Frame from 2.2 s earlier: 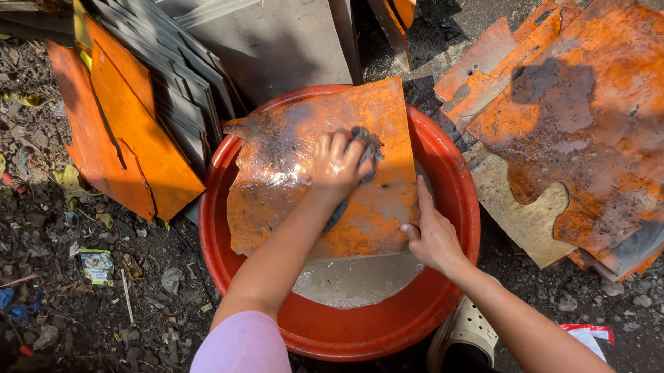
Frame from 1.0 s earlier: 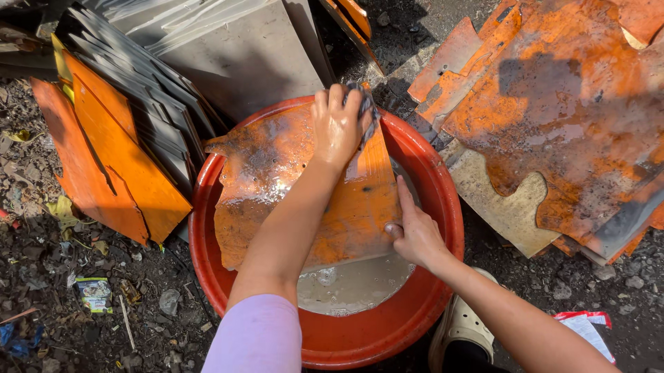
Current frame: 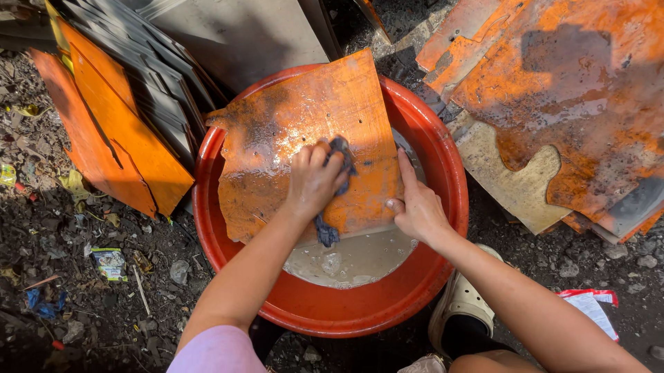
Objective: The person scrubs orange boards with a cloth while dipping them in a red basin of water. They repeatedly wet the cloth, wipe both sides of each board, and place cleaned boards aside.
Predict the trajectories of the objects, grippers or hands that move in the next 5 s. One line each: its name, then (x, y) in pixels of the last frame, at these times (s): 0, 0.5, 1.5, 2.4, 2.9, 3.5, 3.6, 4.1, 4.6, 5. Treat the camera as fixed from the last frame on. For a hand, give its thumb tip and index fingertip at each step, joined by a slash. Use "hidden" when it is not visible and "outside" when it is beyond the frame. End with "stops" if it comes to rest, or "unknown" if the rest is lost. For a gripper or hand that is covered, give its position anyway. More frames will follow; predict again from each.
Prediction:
broken orange board with small holes: (309, 153) (308, 154) (308, 157) (309, 156) (310, 153) (298, 164) (298, 164) (298, 164) (298, 164) (331, 137)
blue-grey cloth: (334, 171) (341, 148) (355, 188) (313, 121) (342, 168) (313, 158) (313, 158) (313, 158) (313, 158) (343, 125)
left hand: (343, 170)/(336, 154) (354, 154)/(346, 137) (376, 201)/(376, 180) (315, 84)/(302, 72) (354, 152)/(339, 140) (222, 209)/(206, 176) (186, 219)/(166, 187) (188, 223)/(179, 182) (249, 213)/(232, 183) (305, 202)/(263, 183)
right hand: (392, 204)/(406, 149) (393, 205)/(408, 150) (391, 205)/(408, 151) (393, 204)/(411, 151) (398, 199)/(415, 149) (458, 172)/(458, 101) (461, 174)/(462, 97) (269, 222)/(228, 149) (232, 158)/(144, 123) (331, 130)/(329, 89)

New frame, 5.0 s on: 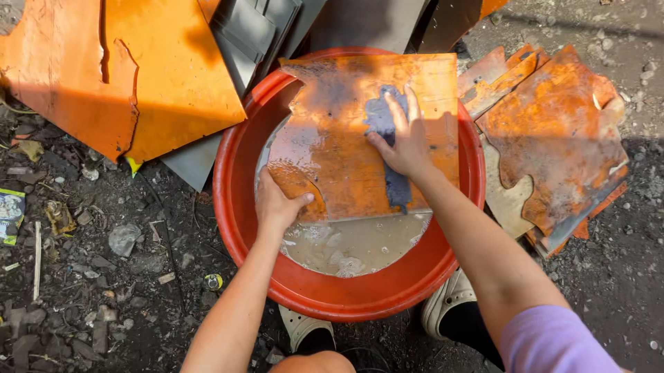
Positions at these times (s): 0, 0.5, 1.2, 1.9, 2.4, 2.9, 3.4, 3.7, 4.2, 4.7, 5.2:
broken orange board with small holes: (370, 137) (386, 141) (398, 136) (405, 150) (409, 150) (409, 151) (404, 152) (400, 145) (396, 139) stops
blue-grey cloth: (386, 130) (424, 173) (393, 237) (346, 261) (383, 199) (452, 172) (459, 191) (392, 201) (388, 193) (402, 172) (389, 195)
left hand: (312, 198)/(265, 167) (322, 198)/(288, 186) (323, 152)/(293, 132) (310, 225)/(308, 221) (344, 212)/(312, 160) (358, 221)/(323, 157) (372, 218)/(337, 155) (372, 212)/(358, 161) (372, 214)/(368, 164) (378, 211)/(372, 162) (368, 209)/(371, 160)
right hand: (370, 131)/(387, 92) (415, 178)/(423, 166) (398, 241)/(400, 230) (357, 277)/(352, 260) (370, 206)/(377, 177) (445, 178)/(449, 160) (451, 195)/(459, 175) (402, 212)/(401, 191) (399, 207)/(397, 184) (408, 188)/(404, 167) (398, 211)/(397, 190)

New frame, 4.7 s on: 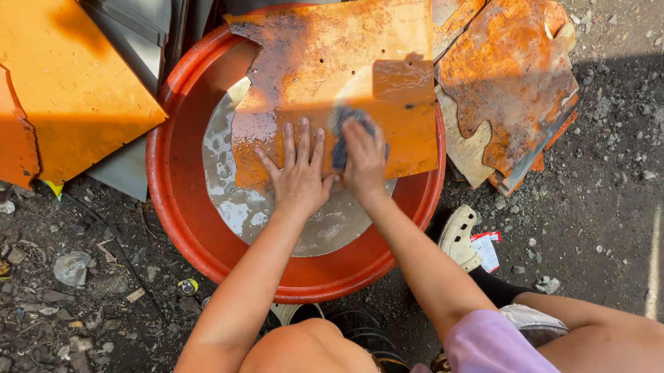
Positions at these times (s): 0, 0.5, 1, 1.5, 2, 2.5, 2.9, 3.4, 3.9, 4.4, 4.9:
broken orange board with small holes: (339, 93) (341, 93) (344, 95) (347, 88) (342, 89) (338, 94) (341, 85) (351, 80) (353, 73) (343, 85) (343, 90)
blue-grey cloth: (353, 135) (344, 161) (350, 135) (350, 107) (324, 93) (337, 91) (293, 131) (273, 150) (269, 159) (277, 153) (295, 175)
left hand: (335, 180)/(319, 129) (325, 179)/(318, 128) (332, 184)/(323, 132) (340, 179)/(327, 128) (337, 179)/(324, 129) (371, 127)/(369, 91) (319, 146)/(313, 133) (297, 151)/(288, 143) (297, 164)/(289, 155) (308, 147)/(301, 138) (327, 199)/(322, 173)
right hand: (361, 151)/(354, 130) (356, 175)/(350, 155) (360, 144)/(355, 124) (353, 106)/(339, 95) (320, 107)/(312, 83) (375, 139)/(380, 103) (375, 127)/(378, 93) (379, 121)/(381, 85) (380, 122)/(381, 87) (376, 126)/(378, 92) (371, 132)/(374, 99)

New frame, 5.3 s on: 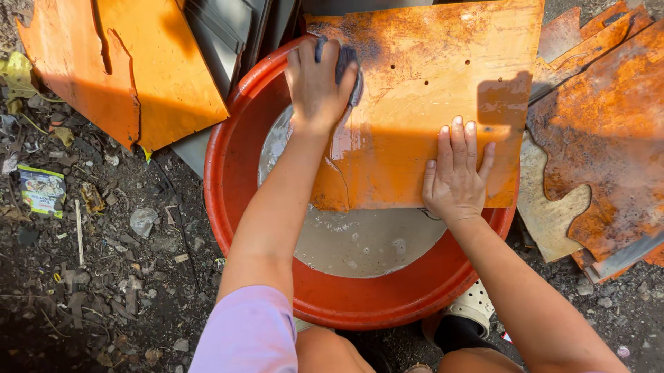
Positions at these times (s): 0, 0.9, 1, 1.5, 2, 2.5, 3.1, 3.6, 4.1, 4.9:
broken orange board with small holes: (420, 111) (415, 111) (415, 112) (438, 168) (439, 169) (436, 168) (437, 171) (435, 168) (438, 171) (433, 168)
blue-grey cloth: (334, 67) (385, 131) (372, 93) (370, 121) (357, 82) (351, 107) (425, 125) (375, 102) (411, 103) (339, 101)
left hand: (355, 75)/(339, 59) (403, 151)/(388, 111) (389, 107)/(373, 75) (390, 129)/(370, 108) (381, 94)/(364, 82) (371, 122)/(356, 107) (438, 138)/(434, 120) (390, 119)/(379, 105) (422, 112)/(417, 105) (359, 117)/(350, 101)
right hand: (432, 165)/(446, 130) (425, 168)/(440, 133) (426, 168)/(440, 134) (424, 197)/(439, 164) (402, 184)/(417, 144) (410, 180)/(422, 148) (428, 182)/(430, 164) stops

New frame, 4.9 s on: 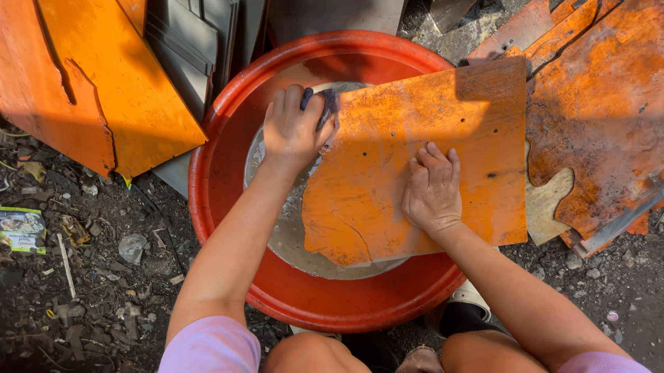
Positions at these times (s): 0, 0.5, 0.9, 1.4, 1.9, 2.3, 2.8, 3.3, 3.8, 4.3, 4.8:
broken orange board with small holes: (417, 164) (418, 162) (421, 167) (423, 166) (419, 162) (418, 162) (414, 163) (408, 156) (411, 148) stops
blue-grey cloth: (316, 107) (268, 104) (294, 153) (300, 157) (261, 160) (400, 137) (383, 124) (402, 97) (364, 109) (331, 112) (373, 137)
left hand: (339, 120)/(327, 106) (293, 115)/(274, 107) (296, 180)/(302, 149) (307, 172)/(309, 155) (229, 147)/(227, 155) (379, 163)/(372, 154) (398, 238)/(370, 160) (404, 236)/(367, 156) stops
right hand: (414, 177)/(413, 162) (416, 176)/(415, 161) (420, 175)/(418, 160) (421, 176)/(419, 160) (413, 176)/(412, 159) (430, 166)/(439, 144) (377, 152)/(376, 127) (400, 108)/(402, 87) (367, 121)/(369, 103) (339, 123)/(335, 110) (379, 145)/(380, 128)

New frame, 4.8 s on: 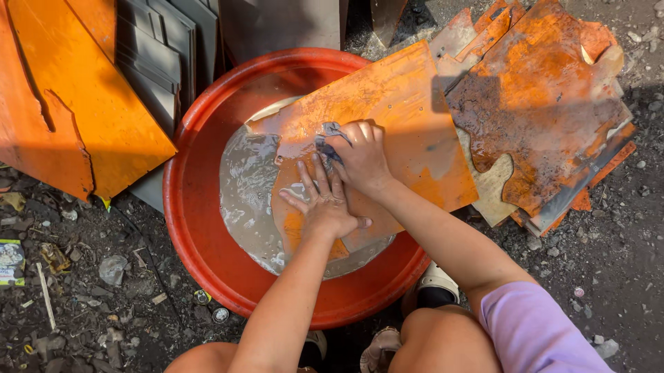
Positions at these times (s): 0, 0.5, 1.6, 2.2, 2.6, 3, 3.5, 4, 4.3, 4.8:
broken orange board with small holes: (368, 147) (368, 144) (347, 134) (345, 128) (346, 129) (361, 128) (371, 128) (372, 126) (375, 125) (376, 118)
blue-grey cloth: (334, 142) (354, 145) (407, 142) (450, 126) (391, 124) (355, 145) (391, 145) (412, 111) (351, 106) (346, 86)
left hand: (372, 226)/(334, 159) (376, 221)/(332, 158) (376, 207)/(317, 155) (371, 208)/(314, 154) (377, 213)/(324, 156) (383, 214)/(331, 154) (387, 216)/(345, 154) (345, 193)/(286, 173) (340, 192)/(289, 171) (345, 193)/(297, 177)
right hand: (341, 149)/(340, 133) (360, 154)/(360, 140) (402, 149)/(411, 134) (436, 134)/(449, 122) (383, 126)/(390, 118) (360, 147)/(357, 135) (396, 147)/(397, 135) (404, 120)/(412, 109) (350, 116)/(348, 102) (347, 95)/(348, 83)

